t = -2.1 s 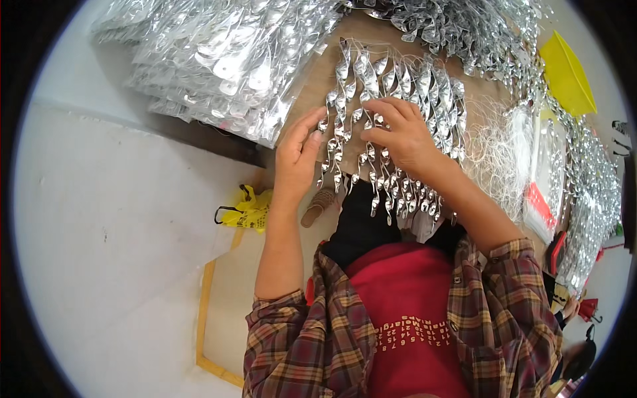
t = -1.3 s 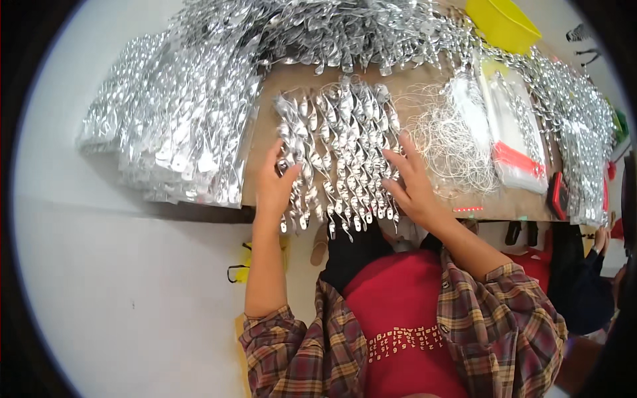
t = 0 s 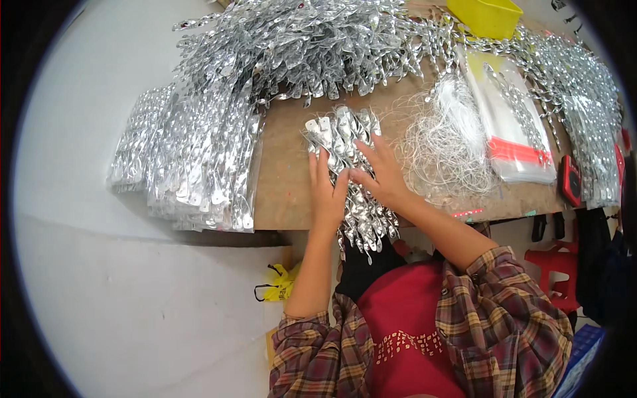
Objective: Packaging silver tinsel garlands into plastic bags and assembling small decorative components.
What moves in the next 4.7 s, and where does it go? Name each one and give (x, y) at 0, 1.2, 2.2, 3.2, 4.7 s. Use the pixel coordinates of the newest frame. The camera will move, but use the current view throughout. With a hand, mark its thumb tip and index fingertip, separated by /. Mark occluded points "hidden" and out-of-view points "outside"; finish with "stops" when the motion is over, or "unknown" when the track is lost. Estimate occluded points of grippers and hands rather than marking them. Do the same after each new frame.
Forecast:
bunch of silver spiral ornaments: (350, 174) (380, 200) stops
clear plastic bag: (510, 121) (510, 121) (510, 121) (507, 114) (477, 195)
left hand: (343, 171)/(321, 150) (360, 183)/(349, 163) (334, 209)/(320, 188) (332, 219)/(322, 201) (438, 185)/(440, 169)
right hand: (358, 171)/(362, 141) (428, 305)/(418, 300) (509, 125)/(512, 125) (499, 116)/(502, 113) (476, 160)/(476, 158)

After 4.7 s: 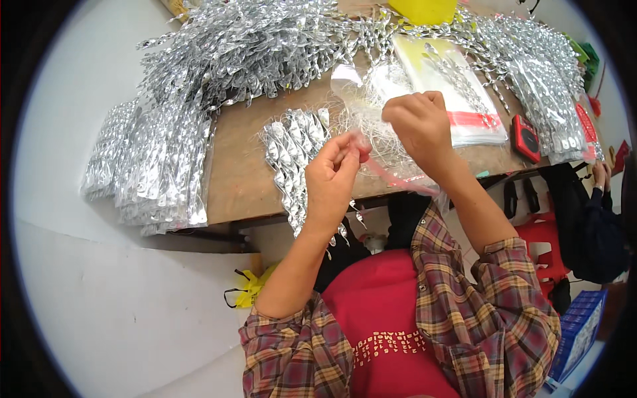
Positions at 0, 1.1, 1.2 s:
clear plastic bag: (383, 139) (432, 296) (488, 288)
pink adhesive backing strip: (396, 181) (339, 38) (339, 38)
left hand: (356, 148)/(359, 134) (456, 186)/(443, 138) (464, 179)/(454, 139)
right hand: (393, 118)/(391, 116) (422, 29)/(438, 34) (422, 20)/(438, 27)

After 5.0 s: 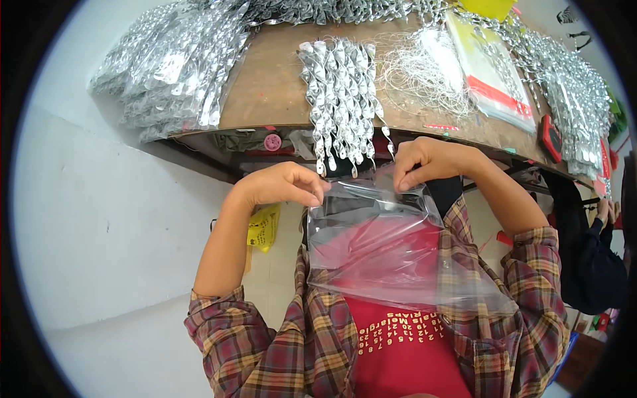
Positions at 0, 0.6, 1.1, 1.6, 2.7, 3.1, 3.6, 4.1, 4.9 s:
bunch of silver spiral ornaments: (340, 101) (340, 101) (340, 101) (340, 101) (340, 101) (340, 39) (336, 46) outside outside
clear plastic bag: (383, 244) (382, 229) (376, 212) (360, 167) (348, 109) (351, 108) (343, 106) (341, 10) (370, 32)
left hand: (317, 204)/(316, 204) (309, 171)/(311, 169) (305, 140)/(307, 139) (305, 103)/(306, 102) (306, 52)/(294, 52) (330, 46)/(317, 51) (327, 63)/(311, 64) outside (336, 17)/(337, 13)
right hand: (405, 189)/(402, 188) (397, 149)/(394, 152) (390, 118)/(385, 120) (380, 92)/(376, 93) (368, 44)/(375, 31) (343, 46)/(363, 33) (352, 66)/(370, 32) outside (397, 3)/outside

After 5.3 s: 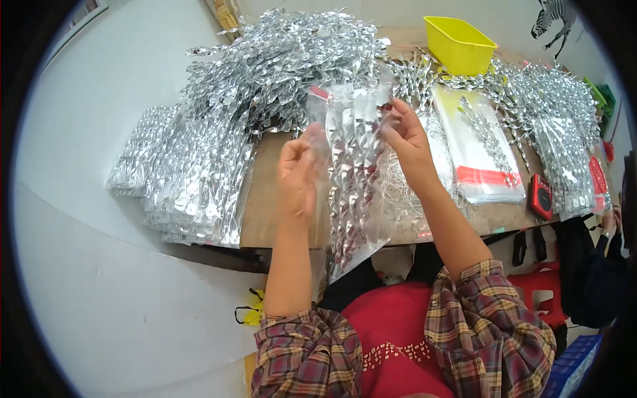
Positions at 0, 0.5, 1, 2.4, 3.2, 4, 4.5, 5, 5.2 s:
bunch of silver spiral ornaments: (353, 169) (322, 169) (338, 141) (357, 183) (336, 142) (328, 150) (322, 142) (319, 150) (325, 153)
clear plastic bag: (351, 174) (305, 155) (313, 135) (347, 176) (319, 129) (310, 139) (305, 131) (305, 132) (313, 134)
pink adhesive backing strip: (333, 95) (278, 60) (254, 41) (325, 57) (276, 39) (287, 45) (270, 54) (284, 47) (290, 46)
left hand: (312, 152)/(309, 146) (240, 153)/(239, 148) (243, 126)/(238, 122) (319, 124)/(324, 120) (265, 135)/(267, 130) (274, 145)/(267, 134) (309, 173)/(298, 151) (306, 177)/(287, 144) (305, 182)/(284, 145)
right hand: (381, 130)/(382, 102) (376, 123)/(375, 111) (358, 67)/(358, 56) (344, 67)/(339, 63) (380, 83)/(383, 77) (345, 121)/(311, 112) (312, 95)/(278, 60) (351, 135)/(353, 65) (335, 85)/(331, 19)

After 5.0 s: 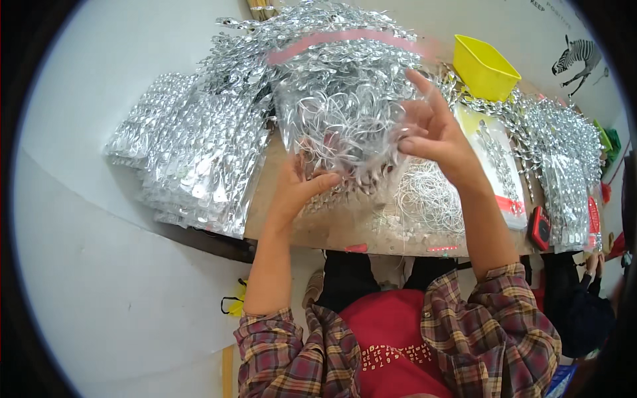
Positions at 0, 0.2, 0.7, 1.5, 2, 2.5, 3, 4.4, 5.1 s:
bunch of silver spiral ornaments: (346, 149) (348, 153) (351, 153) (360, 185) (355, 195) (354, 190) (357, 191) (349, 189) (352, 188)
clear plastic bag: (346, 129) (348, 133) (349, 131) (363, 196) (360, 205) (359, 199) stops
pink adhesive backing strip: (343, 36) (344, 37) (342, 22) hidden hidden hidden hidden hidden hidden
left hand: (337, 177)/(318, 138) (334, 181)/(314, 138) (327, 155)/(301, 115) (340, 210)/(317, 195) (360, 244)/(352, 220) (372, 250)/(375, 222) (371, 246)/(369, 217) (354, 243)/(350, 219) (370, 238)/(363, 213)
right hand: (401, 144)/(411, 73) (415, 93)/(410, 23) (379, 93)/(396, 88) (383, 252)/(371, 233) (377, 254)/(375, 224) (390, 241)/(390, 210) (380, 248)/(372, 226) (363, 237)/(358, 225) (386, 228)/(379, 210)

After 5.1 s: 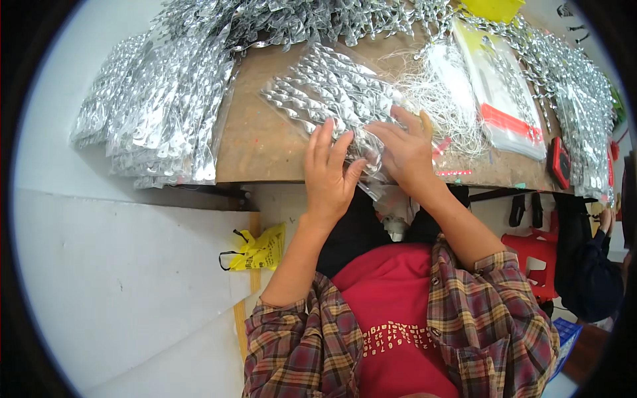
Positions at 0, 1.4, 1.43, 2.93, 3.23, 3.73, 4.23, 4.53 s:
bunch of silver spiral ornaments: (333, 102) (330, 105) (331, 106) (320, 119) stops
clear plastic bag: (341, 114) (333, 121) (334, 122) (338, 125) (337, 125) (325, 137) stops
pink adhesive backing strip: hidden (366, 191) (366, 191) (392, 177) (393, 180) hidden hidden hidden
left hand: (362, 161)/(348, 130) (325, 162)/(325, 137) (316, 163)/(314, 138) (329, 197)/(334, 214) (318, 198)/(330, 207) (285, 206)/(270, 187) (302, 188)/(312, 168) (304, 183)/(315, 167)
right hand: (382, 149)/(370, 126) (405, 160)/(388, 135) (403, 162)/(385, 139) (344, 209)/(346, 208) (408, 200)/(410, 200) (528, 270)/(529, 268) (430, 180)/(415, 157) (410, 184)/(391, 151)

